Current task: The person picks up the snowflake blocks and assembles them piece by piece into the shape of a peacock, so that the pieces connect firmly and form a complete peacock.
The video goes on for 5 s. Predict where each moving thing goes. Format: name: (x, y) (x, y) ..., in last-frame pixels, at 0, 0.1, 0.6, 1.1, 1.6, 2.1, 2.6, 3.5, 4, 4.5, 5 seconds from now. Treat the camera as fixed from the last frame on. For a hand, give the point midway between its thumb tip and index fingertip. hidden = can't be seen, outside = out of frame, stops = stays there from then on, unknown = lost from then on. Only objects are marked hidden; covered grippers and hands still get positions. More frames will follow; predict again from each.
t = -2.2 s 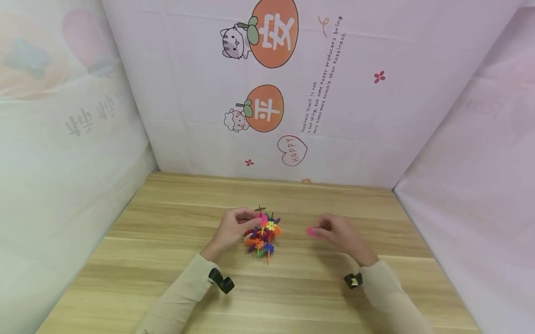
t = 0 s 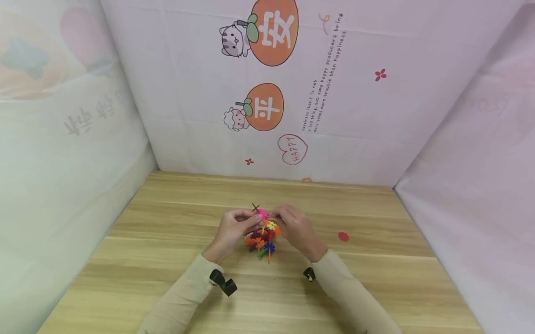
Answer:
small brown and pink snowflake block assembly: (261, 212) (262, 214) (278, 237) (276, 242) (273, 230) (271, 228) (270, 225) (267, 219) (267, 222) (267, 220) (273, 228)
pink snowflake block: (267, 216) (269, 217) (286, 235) (281, 242) (279, 228) (278, 225) (276, 223) (271, 216) (272, 219) hidden hidden
red snowflake block: (344, 237) (344, 237) (344, 237) (344, 237) (344, 237) (344, 238) (312, 231) (279, 225) (276, 228) (274, 223) (287, 229)
left hand: (266, 216) (267, 219) (265, 225) (282, 243) (279, 233) (278, 231) (278, 228) (273, 220) (274, 225) (271, 219) (270, 220)
right hand: (276, 218) (278, 219) (294, 235) (288, 238) (339, 227) (349, 241) (319, 234) (282, 232) (279, 232) (279, 229) (289, 233)

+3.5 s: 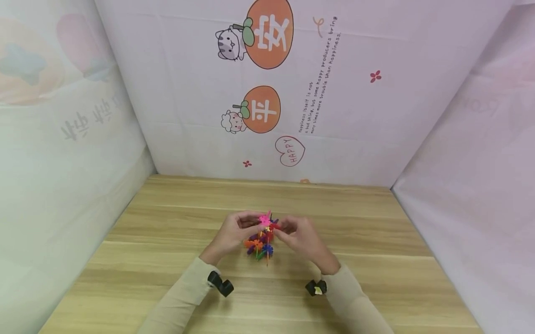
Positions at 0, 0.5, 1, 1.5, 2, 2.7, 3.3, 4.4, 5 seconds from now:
large multicolored snowflake block assembly: (262, 241) (262, 241) (262, 241) (262, 241) (262, 241) (262, 241) (255, 240) (273, 220) (299, 209)
small brown and pink snowflake block assembly: (264, 221) (265, 223) (264, 221) (270, 229) (271, 243) (237, 226) (231, 221) (233, 220) (265, 219)
pink snowflake block: (268, 217) (270, 220) hidden hidden hidden (236, 238) (229, 234) (231, 232) (262, 232)
red snowflake block: (275, 226) (273, 229) (271, 225) (283, 229) (279, 248) hidden hidden hidden hidden
left hand: (270, 222) (272, 226) (268, 221) (267, 221) (273, 240) (241, 221) (232, 217) (236, 216) (268, 215)
right hand: (279, 233) (277, 233) (277, 230) (286, 234) (282, 247) (275, 226) (261, 233) (282, 213) (311, 204)

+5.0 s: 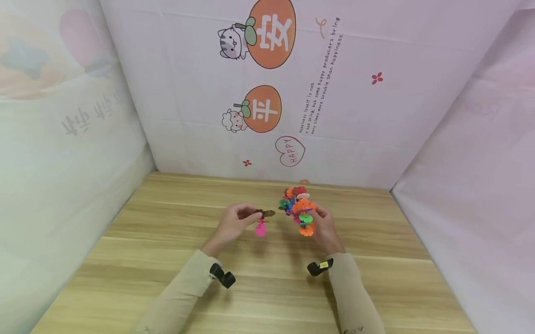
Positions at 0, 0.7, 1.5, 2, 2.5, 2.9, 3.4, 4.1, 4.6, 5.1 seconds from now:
large multicolored snowflake block assembly: (298, 209) (298, 212) (296, 214) (291, 218) (288, 221) (283, 223) (283, 233) stops
small brown and pink snowflake block assembly: (264, 218) (277, 217) (277, 219) (274, 220) (271, 220) (270, 221) (272, 226) (270, 228) stops
pink snowflake block: (261, 231) (275, 229) (275, 230) (271, 232) (268, 232) (266, 230) (267, 234) (265, 235) (263, 235) hidden
left hand: (267, 214) (282, 214) (282, 215) (281, 217) (277, 216) (274, 216) (277, 222) (274, 222) (264, 235) (277, 249)
right hand: (310, 205) (310, 209) (306, 209) (301, 212) (297, 215) (294, 219) (293, 233) (290, 238) (303, 221) (290, 220)

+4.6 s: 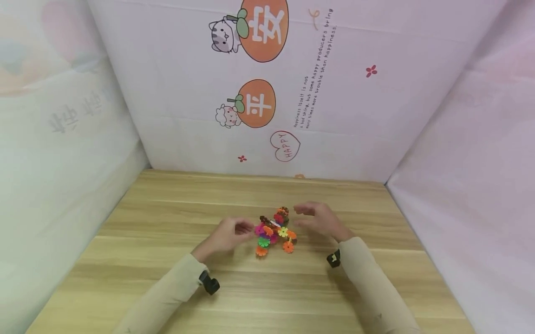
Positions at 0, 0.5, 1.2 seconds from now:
small brown and pink snowflake block assembly: (263, 223) (263, 222) (270, 212)
left hand: (260, 231) (273, 245) (264, 223)
right hand: (299, 216) (285, 216) (296, 222)

